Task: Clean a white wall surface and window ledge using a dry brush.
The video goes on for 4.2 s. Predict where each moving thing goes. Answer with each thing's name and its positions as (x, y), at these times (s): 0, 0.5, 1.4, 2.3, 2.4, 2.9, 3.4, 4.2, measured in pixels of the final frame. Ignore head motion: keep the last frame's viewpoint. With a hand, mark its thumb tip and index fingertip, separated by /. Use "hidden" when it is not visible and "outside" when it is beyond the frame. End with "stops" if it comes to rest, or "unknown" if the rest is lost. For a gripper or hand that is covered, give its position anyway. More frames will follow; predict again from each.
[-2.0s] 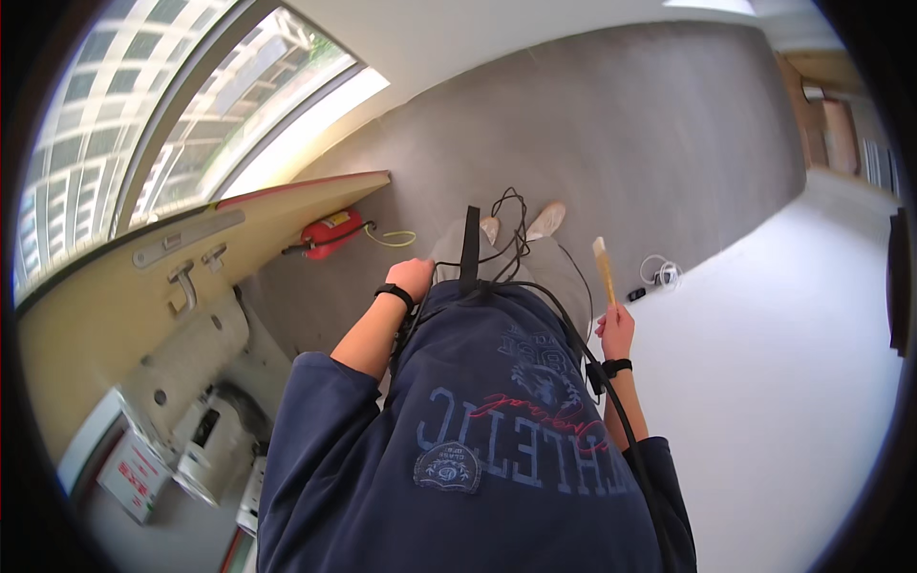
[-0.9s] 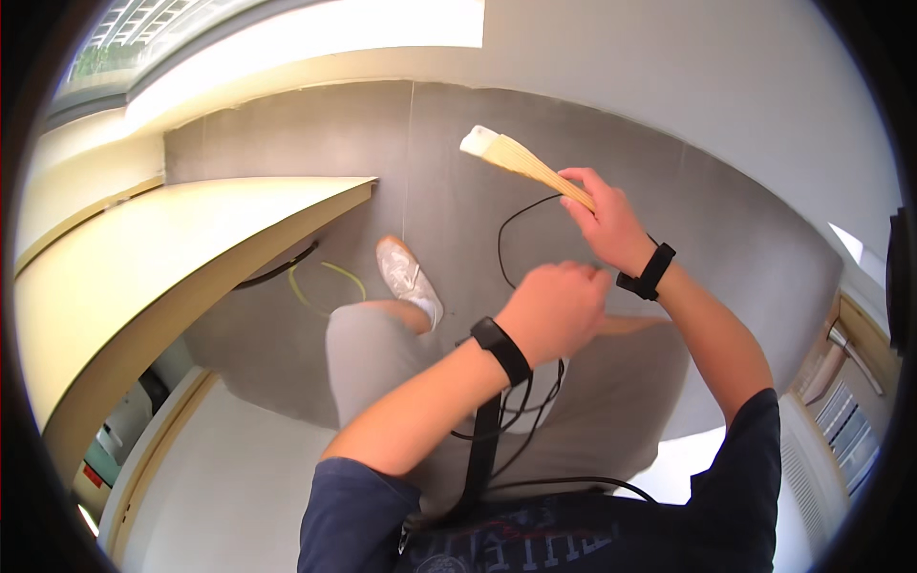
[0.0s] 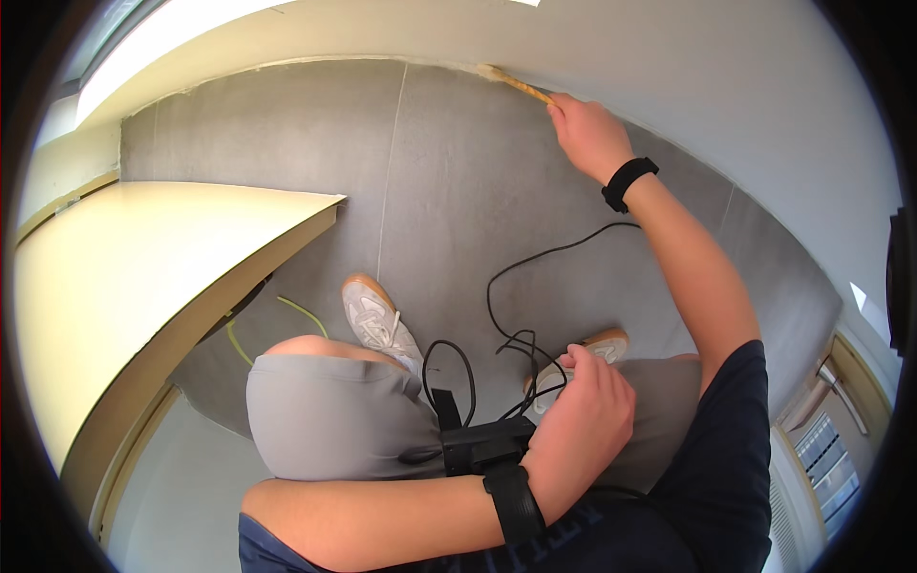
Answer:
wooden brush with white bristles: (526, 89) (523, 82) (480, 76) (507, 89) (508, 89) (485, 98) (462, 110) (516, 88)
right hand: (554, 105)/(558, 107) (553, 101)/(558, 95) (511, 97)/(520, 104) (543, 111)/(555, 116) (545, 111)/(554, 118) (537, 129)/(533, 116) (517, 140)/(502, 109) (550, 113)/(554, 105)

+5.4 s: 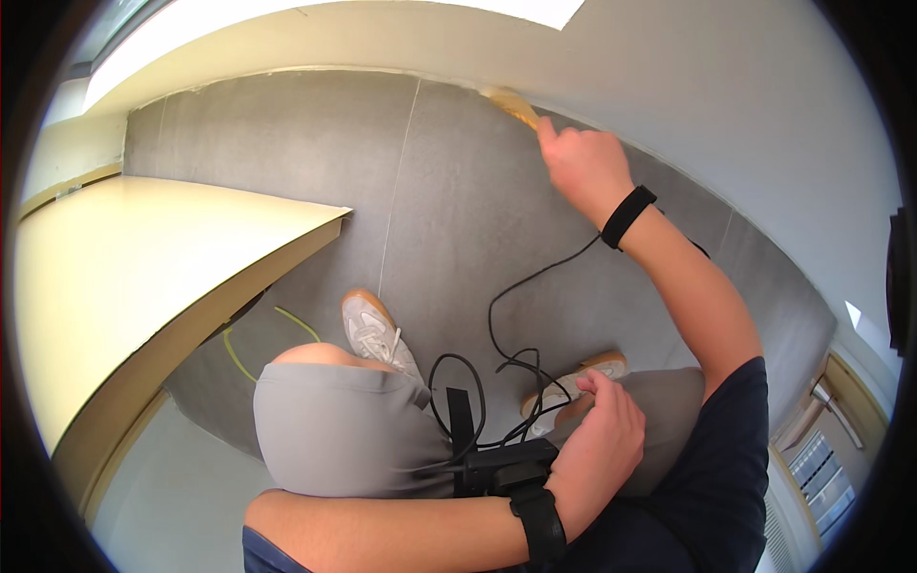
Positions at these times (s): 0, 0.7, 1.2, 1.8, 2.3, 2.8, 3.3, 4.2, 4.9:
wooden brush with white bristles: (521, 112) (512, 112) (492, 107) outside outside outside (509, 22) outside (626, 132)
left hand: (610, 420)/(611, 388) (605, 424)/(605, 393) (602, 418)/(602, 389) (628, 444)/(621, 430) (619, 441)/(613, 429) (623, 435)/(613, 424) (623, 438)/(614, 429) (617, 440)/(613, 430) (633, 449)/(629, 443)
right hand: (562, 146)/(556, 128) (554, 147)/(543, 116) (536, 142)/(528, 118) (556, 23)/outside outside outside (530, 46)/(541, 35) outside (721, 122)/(695, 139)

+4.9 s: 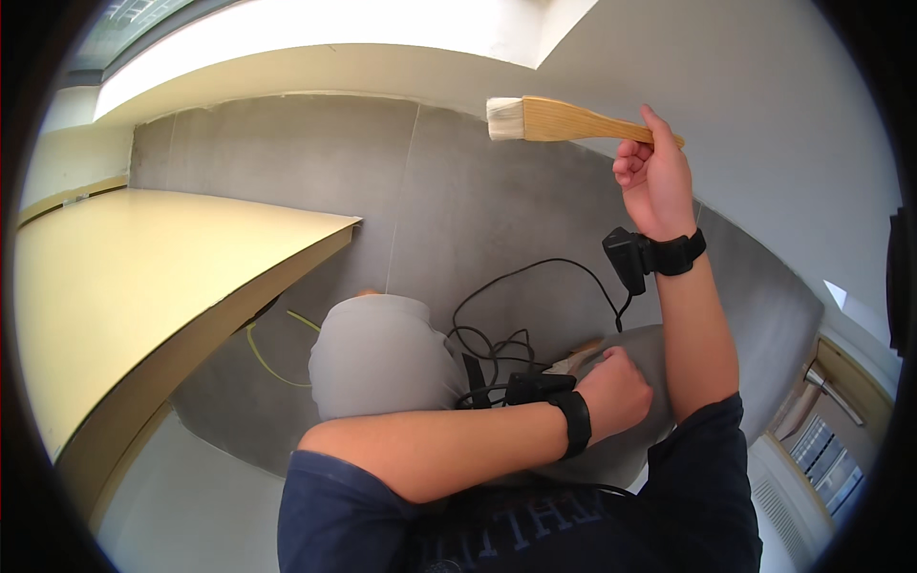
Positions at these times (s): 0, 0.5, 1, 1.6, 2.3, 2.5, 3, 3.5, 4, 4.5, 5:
wooden brush with white bristles: (576, 123) (572, 128) (568, 123) (564, 128) (560, 132) (563, 133) (543, 90) (539, 104) (538, 94) (574, 106) (573, 141)
left hand: (618, 396)/(613, 390) (620, 393)/(613, 389) (619, 392)/(613, 384) (619, 391)/(615, 383) (620, 391)/(616, 381) (621, 392)/(618, 381) (619, 387)/(615, 380) (622, 385)/(618, 375) stops
right hand: (647, 106)/(630, 123) (644, 107)/(631, 128) (636, 105)/(623, 122) (638, 118)/(611, 120) (633, 118)/(607, 120) (634, 117)/(608, 119) (562, 117)/(551, 89) (561, 141)/(551, 114) (553, 142)/(542, 113) (597, 132)/(586, 109) (601, 144)/(591, 132)

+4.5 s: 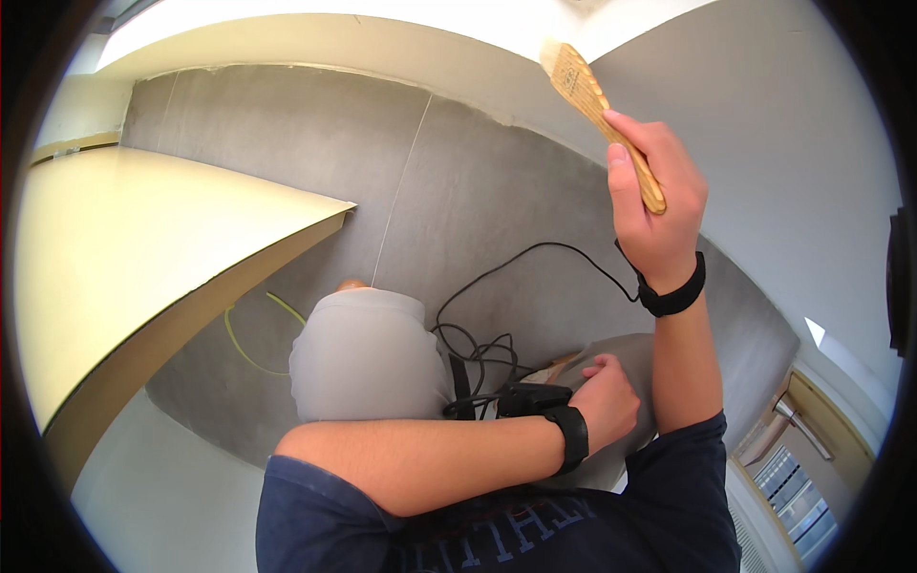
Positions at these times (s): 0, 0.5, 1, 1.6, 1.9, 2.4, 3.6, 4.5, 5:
wooden brush with white bristles: (596, 110) (587, 147) (569, 159) (537, 133) (537, 146) (538, 130) (540, 130) (551, 140) (545, 130)
right hand: (616, 142)/(608, 115) (616, 154)/(607, 141) (596, 145)/(585, 152) (549, 118)/(541, 131) (551, 124)/(545, 141) (547, 111)/(541, 130) (547, 109)/(546, 130) (573, 126)/(567, 130) (567, 122)/(560, 125)

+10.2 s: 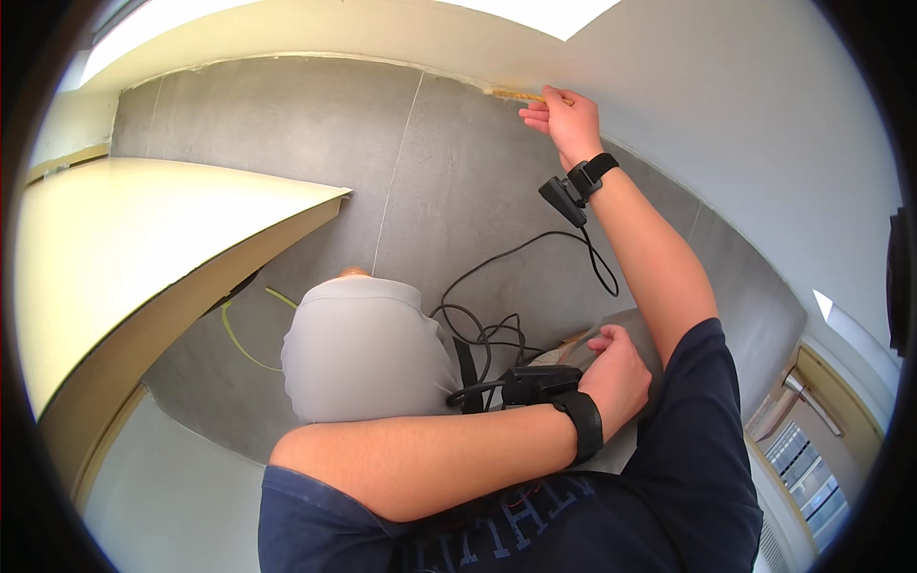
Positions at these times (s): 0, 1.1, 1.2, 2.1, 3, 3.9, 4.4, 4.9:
right hand: (545, 81)/(538, 91) (551, 87)/(543, 98) (551, 90)/(543, 100) (536, 92)/(528, 94) (541, 88)/(541, 95) (535, 68)/(525, 81) stops

